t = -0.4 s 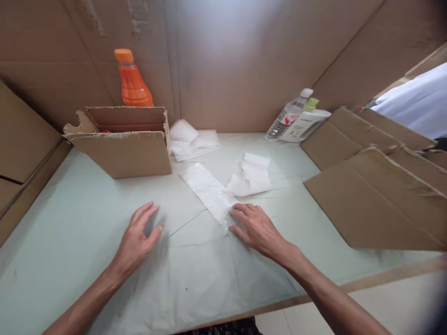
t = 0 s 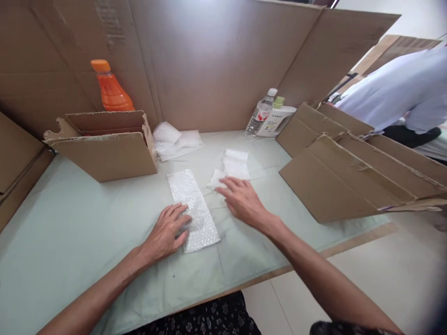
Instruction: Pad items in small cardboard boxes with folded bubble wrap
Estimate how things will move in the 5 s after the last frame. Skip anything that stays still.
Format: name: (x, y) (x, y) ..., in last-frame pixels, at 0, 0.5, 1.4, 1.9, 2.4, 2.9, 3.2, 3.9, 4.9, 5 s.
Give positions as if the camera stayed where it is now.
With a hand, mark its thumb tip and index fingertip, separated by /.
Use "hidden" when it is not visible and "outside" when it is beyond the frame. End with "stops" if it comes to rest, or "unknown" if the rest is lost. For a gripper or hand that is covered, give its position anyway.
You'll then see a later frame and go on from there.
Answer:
long bubble wrap strip: (193, 208) (187, 229) (187, 229) (209, 209) (160, 222) (152, 220) (154, 216) (158, 207) (171, 222) (171, 217)
white bubble wrap strip: (223, 179) (202, 202) (162, 197) (165, 199) (165, 199) (165, 199) (165, 177) (164, 180) (172, 215) (171, 215)
left hand: (182, 231)/(191, 221) (184, 208)/(174, 165) (150, 213)/(145, 204) (145, 221)/(135, 200) (148, 244)/(151, 237) (137, 244)/(132, 222) (134, 232)/(139, 218) (143, 235)/(142, 202) (160, 229)/(162, 210) (152, 226)/(142, 208)
right hand: (227, 197)/(216, 195) (204, 202)/(208, 207) (194, 168)/(194, 164) (225, 178)/(226, 177) (189, 186)/(197, 185) (180, 205)/(174, 195) (165, 248)/(153, 237) (168, 225)/(160, 225) (180, 243)/(174, 231) (182, 227)/(175, 221)

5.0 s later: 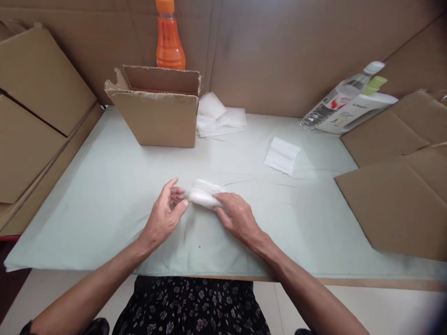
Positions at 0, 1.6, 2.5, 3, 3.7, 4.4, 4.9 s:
small cardboard box with red snack packs: (159, 108) (173, 172) (175, 158) (209, 148) (102, 100) (103, 107) (103, 107)
small cardboard box with purple tissue packs: (398, 205) (398, 205) (398, 205) (398, 205) (398, 205) (398, 205) outside
long bubble wrap strip: (206, 195) (189, 139) (172, 169) (214, 161) hidden hidden hidden
white bubble wrap strip: (206, 193) (193, 140) (172, 169) (214, 161) hidden hidden hidden
left hand: (190, 199)/(180, 179) (128, 192)/(137, 193) (128, 187)/(104, 165) (189, 220)/(171, 185) (116, 140)/(99, 130) unknown
right hand: (215, 208)/(209, 200) (183, 150)/(178, 150) (229, 178)/(232, 162) (232, 157)/(233, 154) (126, 140)/(128, 122) (156, 186)/(154, 176) outside

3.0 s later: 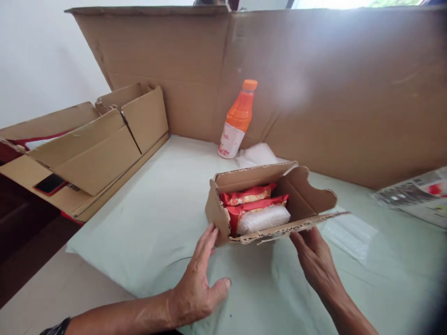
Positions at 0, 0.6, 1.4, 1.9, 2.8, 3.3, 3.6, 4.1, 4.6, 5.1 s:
small cardboard box with red snack packs: (262, 205) (171, 134) (172, 139) stops
small cardboard box with purple tissue packs: outside outside outside outside (306, 301) (263, 197) (243, 191) (260, 187) (287, 197) (287, 197)
short bubble wrap sheet: (349, 237) (349, 237) (349, 237) (349, 237) (349, 237) (349, 237) (345, 235) (348, 228) (381, 288) (345, 302)
left hand: (223, 278)/(213, 228) (174, 168)/(163, 156) unknown
right hand: (285, 222)/(283, 216) (177, 167)/(183, 153) (191, 219)/(191, 207) unknown

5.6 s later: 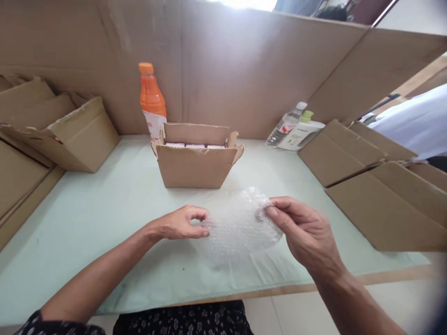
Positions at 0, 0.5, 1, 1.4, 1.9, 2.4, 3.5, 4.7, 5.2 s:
small cardboard box with purple tissue packs: (197, 156) (197, 156) (197, 156) (197, 156) (197, 156) (197, 156) (203, 158) (71, 185) (71, 185)
short bubble wrap sheet: (239, 226) (198, 229) (202, 227) (203, 232) (194, 137) (195, 143) (195, 152) hidden hidden
left hand: (209, 234)/(209, 231) (178, 222)/(185, 219) (168, 231)/(172, 224) (173, 235)/(183, 225) (165, 134)/(176, 137) (167, 139)/(166, 141) (168, 190)/(162, 167) unknown
right hand: (263, 206)/(260, 207) (213, 225)/(207, 215) (248, 222)/(245, 215) (230, 226)/(219, 215) (229, 140)/(222, 145) (227, 142)/(225, 146) (222, 171)/(226, 170) (109, 230)/(102, 226) unknown

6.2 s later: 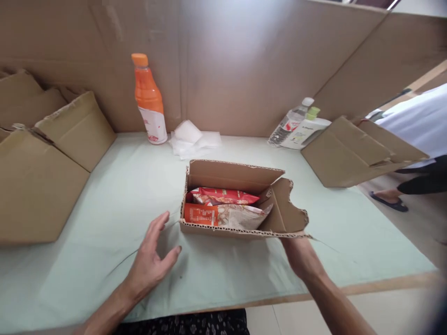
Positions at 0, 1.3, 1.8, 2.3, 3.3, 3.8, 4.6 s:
small cardboard box with red and orange snack bags: (237, 202) (132, 166) (130, 169) (135, 172) (153, 131) stops
bubble wrap strip: (187, 133) (221, 140) (225, 143) (225, 143) (225, 143) (223, 147) (204, 218)
left hand: (176, 243)/(169, 215) (129, 191)/(117, 185) (127, 192)/(117, 188) (129, 196)/(118, 195) (140, 160)/(132, 155) (135, 160)/(122, 152) (188, 275)/(192, 240)
right hand: (280, 218)/(268, 209) (237, 133)/(237, 136) (184, 156)/(179, 150) (194, 175)/(188, 164) (184, 164)/(184, 148) (213, 162)/(208, 159) (218, 217)/(211, 206)

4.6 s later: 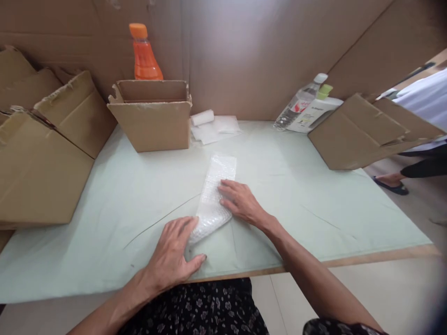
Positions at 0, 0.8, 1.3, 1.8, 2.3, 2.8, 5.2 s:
bubble wrap strip: (214, 197) (228, 185) (225, 180) (227, 192) (221, 195) (209, 208) (165, 190)
left hand: (198, 251)/(201, 219) (214, 181)/(210, 179) (200, 204)/(209, 191) (207, 208)/(214, 209) (207, 205)/(209, 199) (197, 212)/(197, 198) (107, 216)/(94, 197)
right hand: (225, 199)/(218, 189) (242, 235)/(234, 231) (226, 203)/(222, 203) (227, 221)/(224, 214) (225, 220)/(221, 211) (220, 222)/(215, 214) (238, 189)/(238, 188)

